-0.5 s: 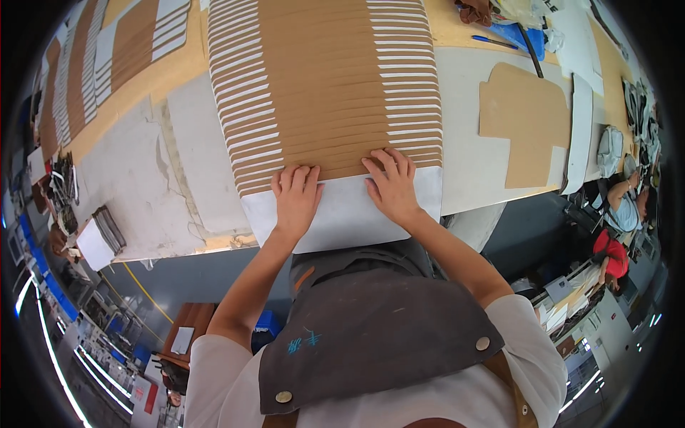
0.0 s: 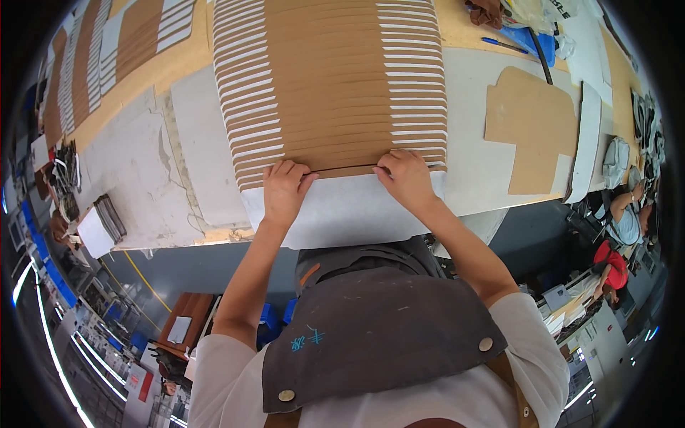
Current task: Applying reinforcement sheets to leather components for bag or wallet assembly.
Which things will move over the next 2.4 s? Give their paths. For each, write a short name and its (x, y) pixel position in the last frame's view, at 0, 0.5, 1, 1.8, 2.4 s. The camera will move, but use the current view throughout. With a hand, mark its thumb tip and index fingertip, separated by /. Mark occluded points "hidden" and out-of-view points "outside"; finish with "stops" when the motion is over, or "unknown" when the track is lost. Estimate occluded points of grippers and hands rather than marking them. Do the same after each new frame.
left hand: (313, 176)/(307, 174) (307, 172)/(300, 174) (308, 174)/(303, 163) (252, 188)/(247, 199) (278, 183)/(272, 177)
right hand: (378, 171)/(383, 169) (381, 169)/(391, 171) (375, 169)/(373, 156) (429, 167)/(435, 163) (429, 161)/(435, 155)

